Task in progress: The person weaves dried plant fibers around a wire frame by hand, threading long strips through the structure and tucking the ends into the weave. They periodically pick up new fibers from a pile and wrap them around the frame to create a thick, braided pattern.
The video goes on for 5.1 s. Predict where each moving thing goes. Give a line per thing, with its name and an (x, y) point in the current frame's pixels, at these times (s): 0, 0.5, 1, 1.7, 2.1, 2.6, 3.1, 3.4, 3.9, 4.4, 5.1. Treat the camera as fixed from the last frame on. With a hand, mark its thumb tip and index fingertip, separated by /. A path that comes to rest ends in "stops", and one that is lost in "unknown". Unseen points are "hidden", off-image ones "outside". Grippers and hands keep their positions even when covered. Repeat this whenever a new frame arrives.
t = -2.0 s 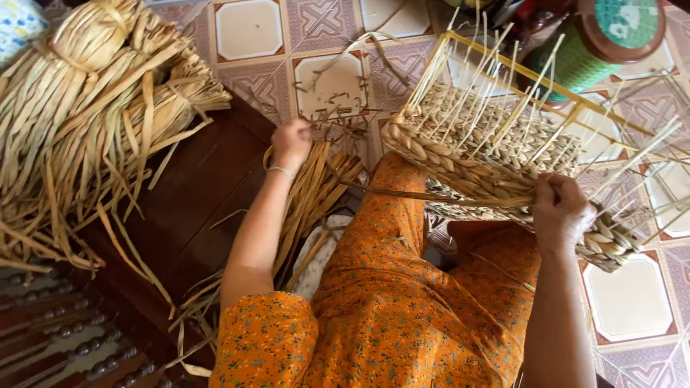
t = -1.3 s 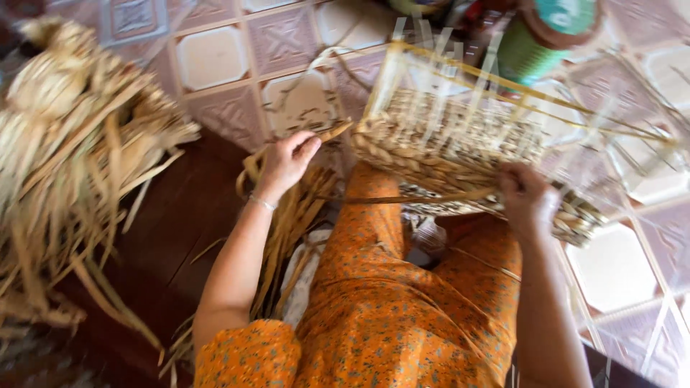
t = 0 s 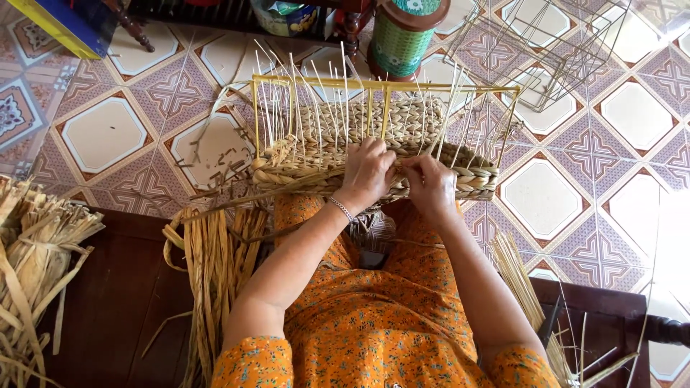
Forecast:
dried plant fiber strip: (307, 181) (314, 182) (324, 110) (403, 102) (420, 106) (373, 126) (323, 138) (291, 174) (312, 168) (293, 153) (308, 121)
left hand: (391, 168)/(388, 166) (350, 194)/(349, 191) (384, 152)/(383, 153) (370, 153)/(365, 156) (335, 169)/(331, 169) (311, 169)/(304, 173) (268, 151)/(273, 172) (226, 162)/(252, 167) (310, 157)/(317, 152) (352, 156)/(357, 149) (364, 153)/(363, 153)
right hand: (406, 163)/(410, 163) (397, 154)/(391, 146) (394, 156)/(395, 152) (377, 160)/(383, 156) (377, 152)/(382, 149) (378, 153)/(388, 139) (379, 151)/(377, 150) (376, 157)/(369, 152) (374, 167)/(373, 166) (376, 169)/(380, 165) (380, 165)/(379, 164)

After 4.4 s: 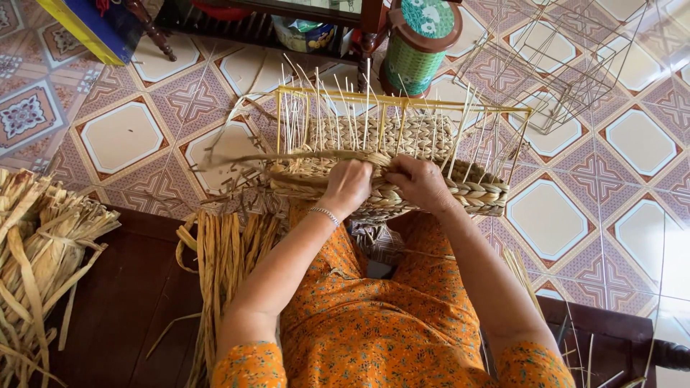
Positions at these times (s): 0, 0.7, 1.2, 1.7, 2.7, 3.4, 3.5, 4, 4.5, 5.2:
dried plant fiber strip: (307, 156) (324, 126) (296, 162) (345, 181) (325, 121) (305, 167) (341, 202) (337, 196) (321, 172) (305, 111)
left hand: (364, 161)/(370, 155) (377, 159)/(375, 159) (368, 183)/(363, 155) (338, 191)/(335, 191) (354, 167)/(354, 168) (364, 174)/(366, 169) (349, 174)/(346, 151) (330, 190)/(327, 188) (311, 162)/(315, 165) (351, 170)/(351, 171)
right hand: (388, 175)/(392, 172) (392, 172)/(391, 170) (386, 171)/(381, 169) (381, 163)/(382, 166) (377, 170)/(375, 165) (374, 168)/(371, 168) (372, 172)/(370, 174) (370, 161)/(374, 165) (361, 166)/(357, 160) (366, 167)/(367, 161)

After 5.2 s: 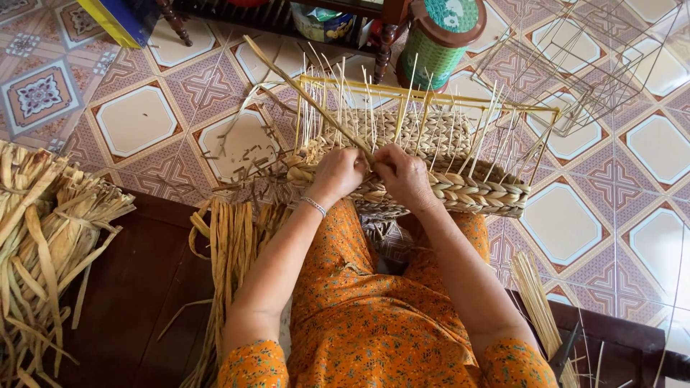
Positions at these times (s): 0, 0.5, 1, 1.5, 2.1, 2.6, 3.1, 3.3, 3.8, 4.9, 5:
partly woven wire-frame basket: (415, 157) (419, 158) (417, 158) (407, 153) (445, 156) (468, 161) (469, 162) (473, 164) (472, 164) (474, 168) (476, 172)
dried plant fiber strip: (318, 106) (335, 212) (283, 156) hidden hidden hidden hidden hidden hidden hidden hidden
left hand: (362, 166)/(362, 167) (347, 161)/(357, 169) (330, 165)/(338, 155) (313, 166)/(302, 161) (350, 175)/(339, 174) (366, 184)/(355, 180) (356, 196)/(352, 199) (365, 196)/(364, 185) (376, 157)/(384, 146) (379, 189)/(377, 173) (363, 179)/(363, 182)
right hand: (378, 164)/(379, 159) (381, 154)/(379, 158) (375, 164)/(371, 169) (443, 156)/(442, 149) (555, 184)/(554, 182) (487, 189)/(492, 179) (424, 169)/(430, 172) (428, 169)/(443, 148) (415, 183)/(414, 178) (416, 184)/(413, 181) (419, 179)/(418, 180)

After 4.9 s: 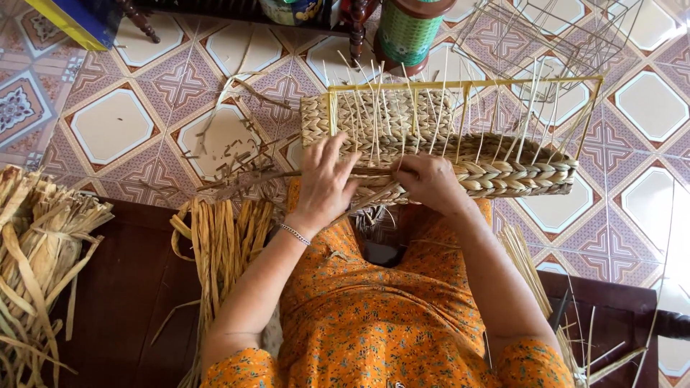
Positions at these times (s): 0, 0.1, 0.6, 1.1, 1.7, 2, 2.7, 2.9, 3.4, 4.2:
partly woven wire-frame basket: (455, 151) (457, 154) (438, 153) (429, 149) (454, 152) stops
dried plant fiber strip: hidden hidden hidden (225, 241) (259, 186) (318, 185) (328, 182) (343, 178) (339, 128) (348, 204)
left hand: (361, 179)/(358, 162) (344, 169)/(344, 172) (218, 182)/(217, 179) (220, 208)/(215, 216) (325, 152)/(335, 149) (399, 172)/(395, 170) (347, 204)/(346, 201) (337, 175)/(334, 174) (369, 170)/(367, 173) (335, 168)/(336, 163)
right hand: (398, 170)/(396, 167) (401, 165)/(401, 166) (407, 166)/(407, 157) (405, 167)/(405, 159) (410, 171)/(413, 167) (406, 184)/(411, 182) (392, 156)/(386, 157) (395, 169)/(386, 160) (397, 170)/(394, 168) (383, 169)/(384, 166)

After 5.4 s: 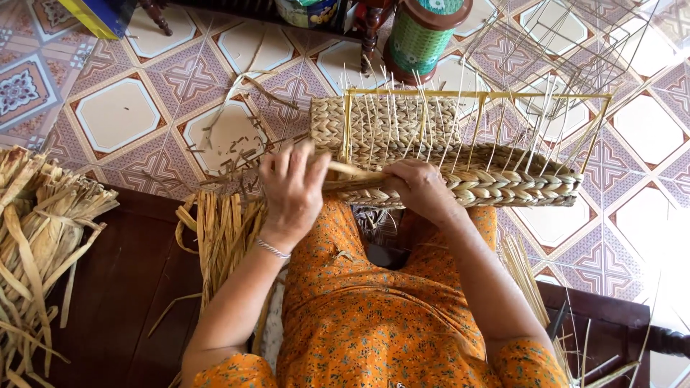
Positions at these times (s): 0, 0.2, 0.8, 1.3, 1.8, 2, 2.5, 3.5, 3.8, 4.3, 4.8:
dried plant fiber strip: (340, 168) (305, 134) (290, 165) (346, 186) (327, 185) (321, 188) (308, 105) (330, 215) (340, 206) (317, 188) (352, 123)
left hand: (320, 156)/(326, 153) (365, 181)/(371, 176) (344, 167)/(355, 174) (321, 182)/(328, 180) (355, 212)/(338, 197) (322, 209)/(329, 211) (352, 176)/(356, 172) (330, 181)/(336, 165) (331, 187)/(330, 187) (304, 190)/(307, 193) (347, 160)/(350, 150)
right hand: (387, 177)/(384, 173) (392, 173)/(388, 170) (392, 167)/(390, 159) (386, 170)/(387, 178) (385, 166)/(389, 150) (381, 176)/(371, 167) (376, 176)/(376, 172) (371, 177)/(371, 176) (372, 171)/(374, 172) (355, 177)/(352, 172) (364, 162)/(362, 161)

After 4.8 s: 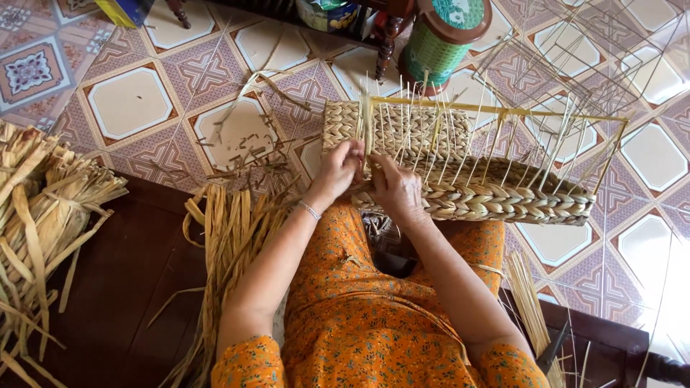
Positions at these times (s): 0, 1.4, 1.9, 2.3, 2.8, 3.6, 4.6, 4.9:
dried plant fiber strip: (367, 124) (302, 162) (411, 218) (405, 240) (427, 220) (337, 219) (420, 203) (391, 228)
left hand: (359, 160)/(362, 150) (260, 144)/(297, 156) (358, 205)/(344, 183) (347, 176)/(354, 181) (357, 170)/(357, 163) (368, 176)/(373, 176) (373, 163)/(360, 151) (373, 174)/(370, 166)
right hand: (377, 163)/(375, 162) (360, 184)/(367, 164) (376, 166)/(373, 171) (375, 170)/(371, 170) (379, 175)/(378, 159) (380, 171)/(398, 154) (389, 223)/(380, 208) (386, 185)/(390, 173)

